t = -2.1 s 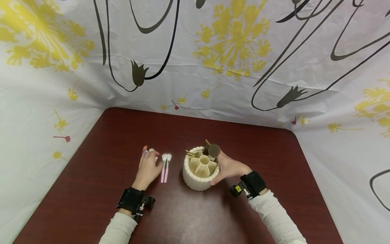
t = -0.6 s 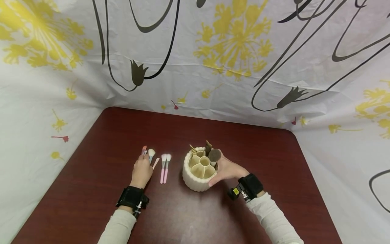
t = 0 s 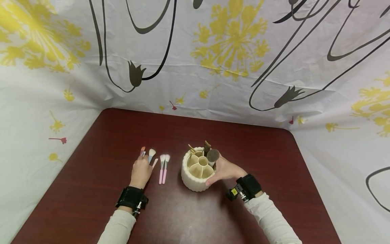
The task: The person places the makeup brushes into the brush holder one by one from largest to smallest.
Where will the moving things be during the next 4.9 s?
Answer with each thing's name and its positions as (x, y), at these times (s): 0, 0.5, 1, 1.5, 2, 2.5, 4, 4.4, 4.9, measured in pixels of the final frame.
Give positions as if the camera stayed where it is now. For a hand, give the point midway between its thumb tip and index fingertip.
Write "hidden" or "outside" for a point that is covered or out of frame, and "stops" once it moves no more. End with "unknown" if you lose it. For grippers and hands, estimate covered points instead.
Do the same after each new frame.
blue brush with fluffy cream bristles: (151, 157) (152, 155) (154, 153) (167, 150) (176, 148) (178, 147) (185, 149) (186, 151) (191, 154)
left hand: (151, 162) (151, 159) (156, 155) (168, 151) (177, 149) (179, 149) (187, 150) stops

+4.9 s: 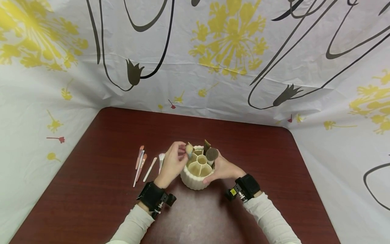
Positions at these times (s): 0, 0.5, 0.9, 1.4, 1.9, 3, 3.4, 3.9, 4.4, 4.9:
pink brush with pink-tipped white bristles: (160, 174) (160, 174) (160, 174) (160, 174) (160, 174) (161, 164) (160, 159) (164, 152) (169, 148) (180, 148)
left hand: (187, 150) (183, 150) (170, 153) (154, 159) (160, 164) (162, 166) (161, 162) (166, 156) (172, 150) (182, 148)

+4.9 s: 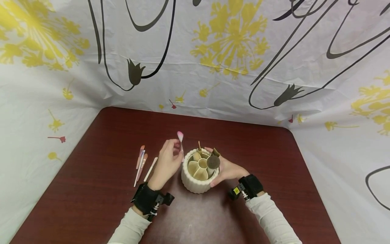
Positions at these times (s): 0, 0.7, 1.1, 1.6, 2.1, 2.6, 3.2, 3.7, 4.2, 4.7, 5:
pink brush with pink-tipped white bristles: (182, 146) (188, 145) (190, 148) (191, 149) (195, 151) stops
pink brush with pink-tipped white bristles: (166, 170) (166, 170) (166, 170) (166, 170) (166, 170) (166, 170) (166, 170) (165, 163) (167, 163) (167, 160) (170, 155)
left hand: (183, 148) (190, 148) (191, 150) (192, 151) (189, 151) (170, 151) (166, 159) (168, 163) (168, 166) (168, 164) (170, 159)

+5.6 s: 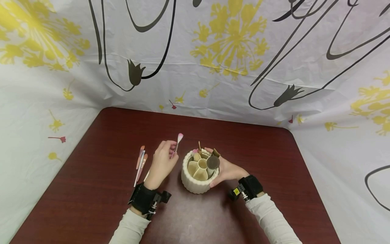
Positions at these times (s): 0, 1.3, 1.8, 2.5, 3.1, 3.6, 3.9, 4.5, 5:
pink brush with pink-tipped white bristles: (177, 146) (189, 149) (189, 149) (191, 151) (192, 157) stops
left hand: (177, 150) (190, 150) (191, 151) (192, 152) (189, 151) (182, 151) (171, 152) (155, 156) (153, 163)

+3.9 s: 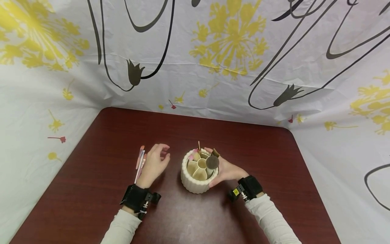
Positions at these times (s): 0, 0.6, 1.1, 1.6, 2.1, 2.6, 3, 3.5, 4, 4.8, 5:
slim pale pink brush: (149, 169) (149, 169) (149, 169) (150, 165) (153, 165) (157, 163) (168, 156) (179, 152) (186, 152) (189, 156) (187, 159)
left hand: (171, 151) (155, 156) (153, 163) (155, 166) (155, 167) (159, 165) (171, 157) (182, 153) (189, 154) (190, 157) (186, 156)

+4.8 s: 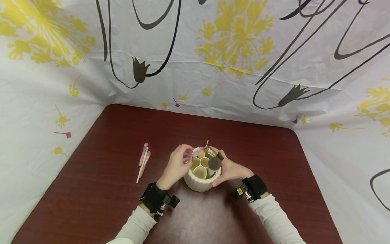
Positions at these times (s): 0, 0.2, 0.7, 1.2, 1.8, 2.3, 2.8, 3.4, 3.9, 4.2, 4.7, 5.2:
pink brush with orange bristles: (143, 154) (143, 154) (144, 151) (144, 149) (145, 150) (151, 147) (173, 141) (190, 148) (195, 151) (193, 159) stops
left hand: (193, 155) (190, 154) (157, 149) (146, 150) (145, 153) (151, 151) (173, 146) (191, 151) (196, 157) (196, 158) (173, 152) (149, 156)

